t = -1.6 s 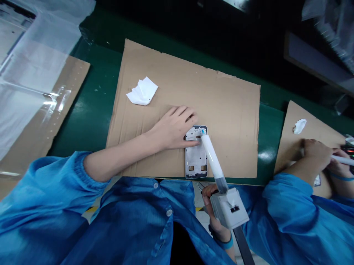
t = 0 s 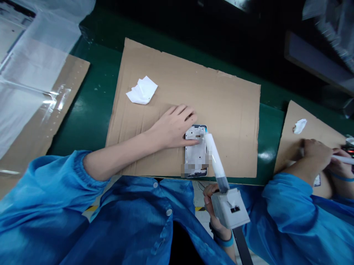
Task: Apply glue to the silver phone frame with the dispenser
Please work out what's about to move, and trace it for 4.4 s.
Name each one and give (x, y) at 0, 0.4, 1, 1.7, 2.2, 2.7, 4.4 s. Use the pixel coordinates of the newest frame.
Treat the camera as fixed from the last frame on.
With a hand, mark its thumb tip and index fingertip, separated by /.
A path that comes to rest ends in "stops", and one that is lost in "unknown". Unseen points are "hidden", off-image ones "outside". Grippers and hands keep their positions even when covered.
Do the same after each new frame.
silver phone frame: (196, 151) (196, 151) (196, 150) (190, 119) (186, 115) stops
gray glue dispenser gun with white syringe: hidden hidden (260, 193) (246, 150) (235, 154) (225, 158) hidden
left hand: (197, 141)/(194, 122) (196, 141)/(194, 122) (198, 138)/(191, 123) (190, 106)/(184, 93) (187, 100)/(187, 89) stops

